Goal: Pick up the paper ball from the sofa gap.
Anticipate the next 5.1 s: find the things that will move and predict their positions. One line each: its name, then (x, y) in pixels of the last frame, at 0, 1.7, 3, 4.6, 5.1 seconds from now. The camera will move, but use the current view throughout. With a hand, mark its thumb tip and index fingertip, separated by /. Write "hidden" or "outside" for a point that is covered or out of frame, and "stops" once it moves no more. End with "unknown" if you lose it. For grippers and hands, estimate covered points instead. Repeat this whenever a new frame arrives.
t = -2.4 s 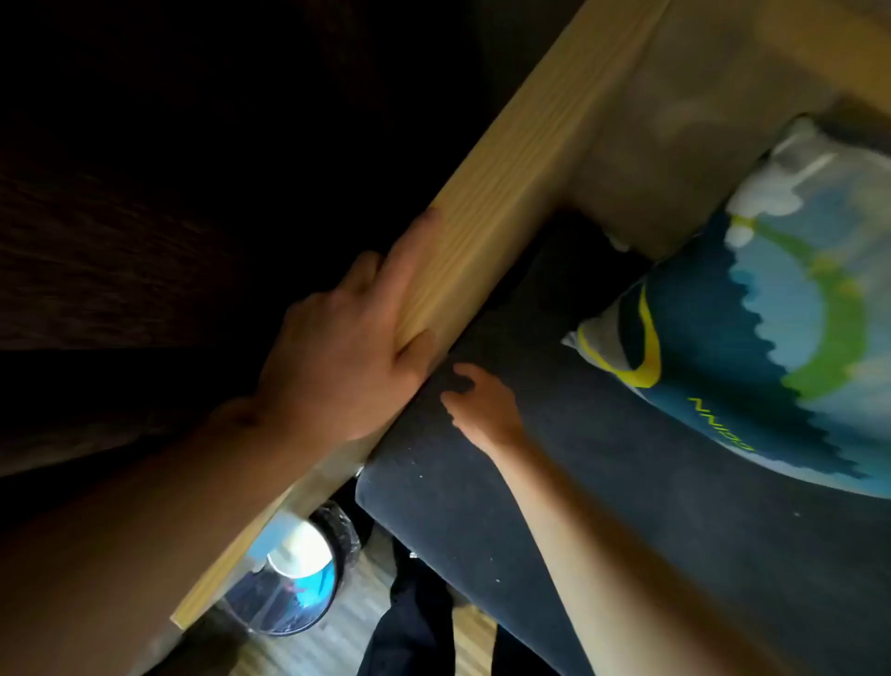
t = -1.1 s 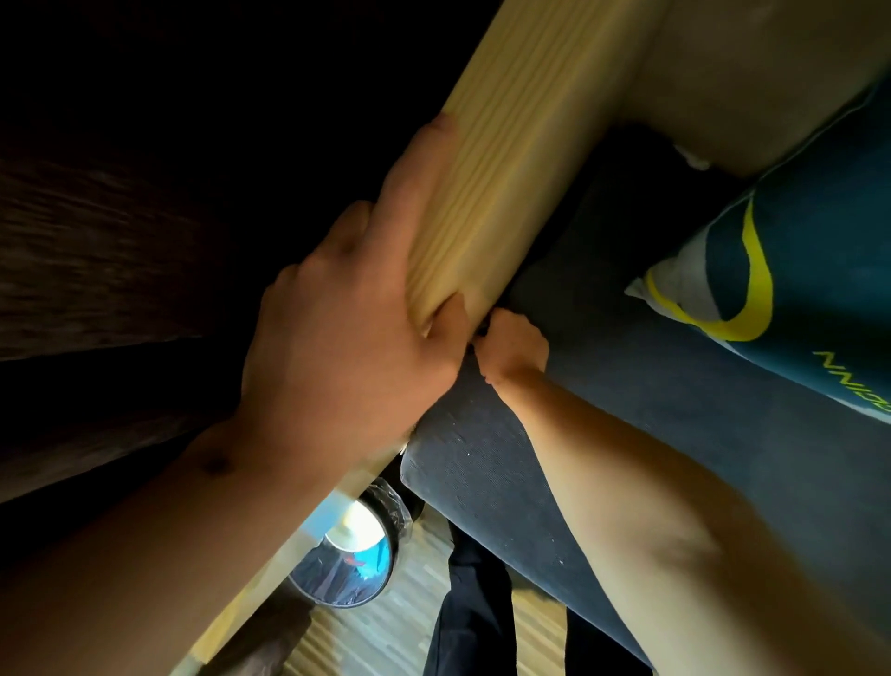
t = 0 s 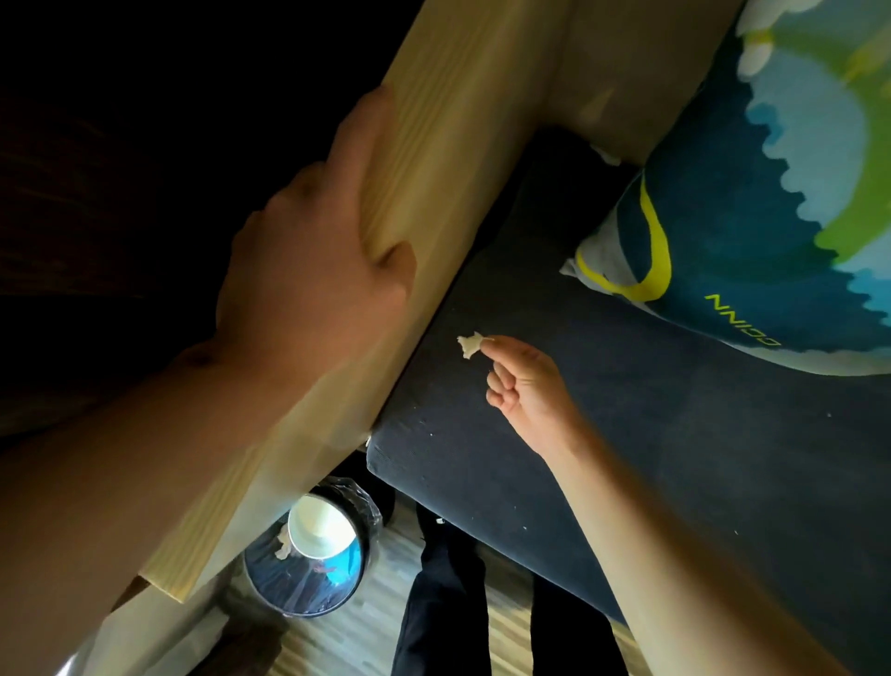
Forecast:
crumpled white paper wad: (471, 344) (540, 261) (506, 273) (514, 257) (514, 275)
crumpled white paper scrap: (607, 156) (607, 156) (607, 156) (587, 146) (582, 141)
left hand: (401, 241)/(373, 86) (530, 254)/(545, 257) (501, 281)/(521, 263) (518, 232)/(529, 226) (515, 246)/(531, 246)
right hand: (481, 345)/(484, 348) (537, 267)/(533, 280) (592, 160)/(592, 177) (592, 158)/(592, 158) unknown

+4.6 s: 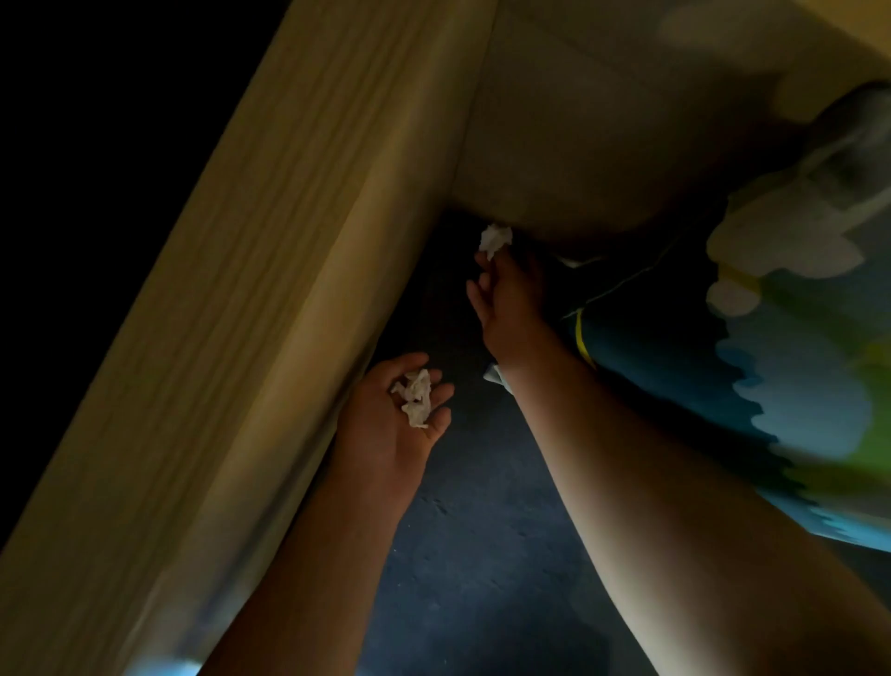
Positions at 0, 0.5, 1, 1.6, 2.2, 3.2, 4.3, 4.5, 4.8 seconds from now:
crumpled white paper wad: (415, 397) (418, 415) (408, 413) (390, 437) (528, 571) outside (883, 520) (846, 512) (828, 494)
crumpled white paper scrap: (494, 240) (488, 233) (482, 227) (456, 315) (644, 605) hidden hidden hidden hidden
left hand: (419, 363)/(430, 357) (417, 374)/(436, 376) (401, 366)/(425, 377) (379, 392)/(407, 400) (523, 505)/(569, 532) outside outside (865, 493)/(873, 459) (842, 473)/(858, 450)

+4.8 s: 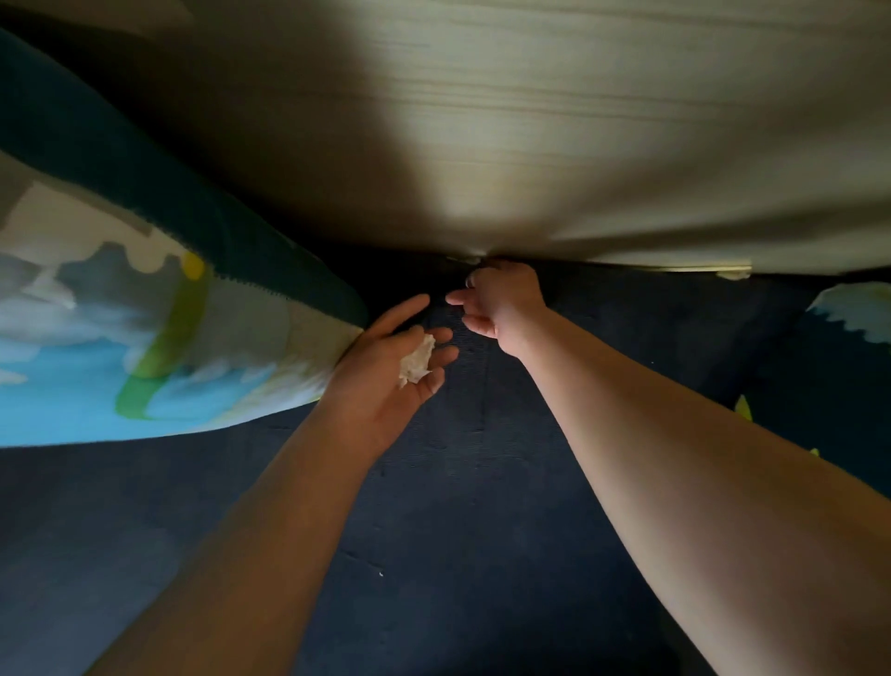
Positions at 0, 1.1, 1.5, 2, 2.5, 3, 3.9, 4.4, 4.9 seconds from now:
crumpled white paper wad: (416, 360) (423, 373) (412, 391) (437, 389) (509, 387) (535, 370) (599, 331) (598, 329) (589, 364)
twisted white paper scrap: (466, 259) (456, 259) (476, 265) (531, 348) (525, 449) hidden hidden hidden hidden
small white paper ball: (734, 275) (734, 275) (734, 275) (734, 275) (734, 275) (734, 275) (734, 275) (727, 283) (744, 297)
left hand: (427, 330)/(435, 296) (435, 348)/(450, 327) (426, 368)/(442, 341) (444, 338)/(473, 346) (488, 320)/(547, 331) (548, 304)/(564, 332) (606, 262)/(626, 306) (613, 263)/(604, 310) (607, 292)/(617, 324)
right hand: (481, 287)/(472, 274) (468, 274)/(472, 274) (483, 275)/(485, 280) (560, 365)/(553, 362) (553, 457)/(561, 481) (601, 365)/(616, 377) (711, 278)/(716, 284) (703, 285)/(699, 292) (726, 279)/(715, 294)

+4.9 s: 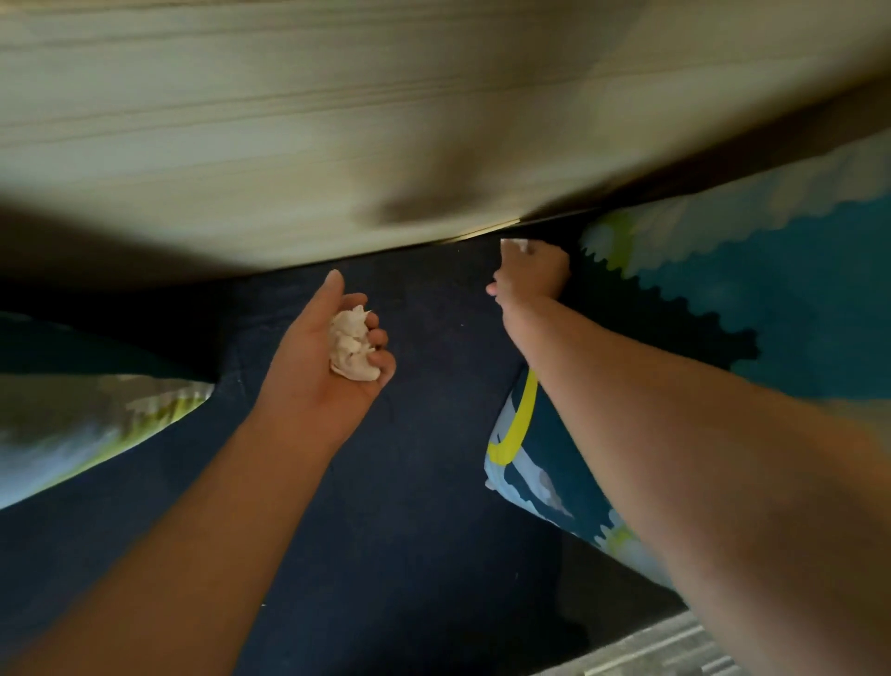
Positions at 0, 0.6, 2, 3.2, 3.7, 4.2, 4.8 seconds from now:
crumpled white paper wad: (352, 344) (367, 471) outside hidden hidden (694, 558) (687, 547)
small white paper ball: (519, 245) (549, 410) outside hidden hidden hidden hidden
small white paper ball: hidden hidden hidden (740, 470) (740, 470) (729, 460) (716, 449)
left hand: (348, 274)/(366, 301) (382, 409)/(406, 421) outside unknown
right hand: (501, 233)/(502, 248) (538, 412)/(525, 410) outside (763, 554)/(750, 522) (692, 476)/(672, 460) (696, 443)/(685, 426) (678, 436)/(687, 444)

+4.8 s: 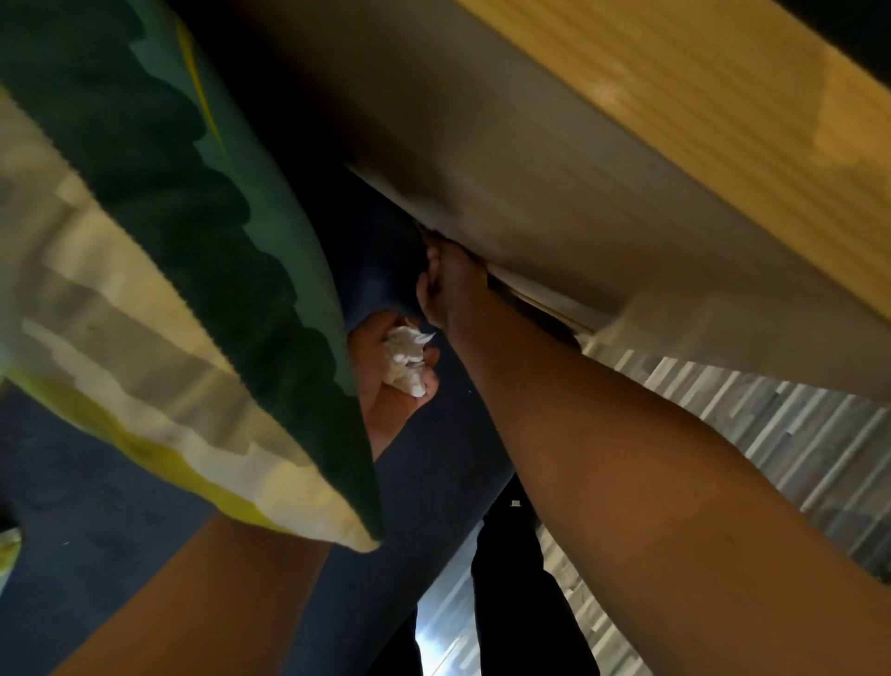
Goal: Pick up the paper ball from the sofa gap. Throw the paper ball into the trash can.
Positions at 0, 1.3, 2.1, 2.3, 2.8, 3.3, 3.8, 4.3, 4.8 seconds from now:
crumpled white paper wad: (405, 360) (334, 511) outside outside outside outside outside outside outside
small white paper ball: (425, 231) (302, 498) outside outside outside outside outside outside hidden
left hand: (410, 319)/(407, 332) (330, 463)/(341, 447) outside outside outside outside outside outside outside
right hand: (429, 242)/(431, 245) (325, 479)/(316, 439) outside outside outside outside outside outside outside

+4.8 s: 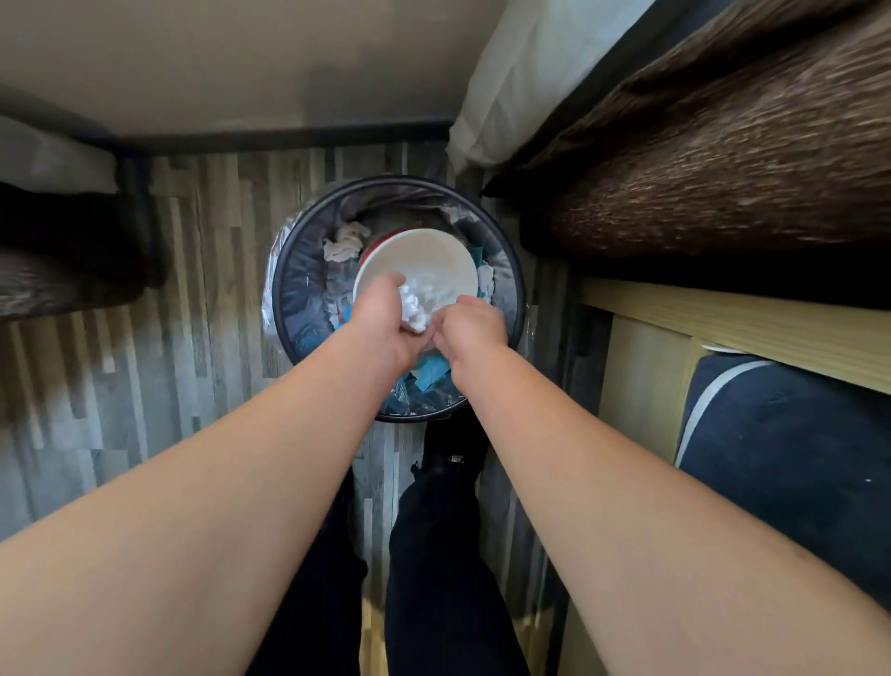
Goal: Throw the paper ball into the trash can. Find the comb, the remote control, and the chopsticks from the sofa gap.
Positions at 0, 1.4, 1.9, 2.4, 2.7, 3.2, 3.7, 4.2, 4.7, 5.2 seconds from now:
crumpled white paper wad: (414, 307) hidden hidden hidden hidden (506, 353) (506, 353) hidden hidden hidden

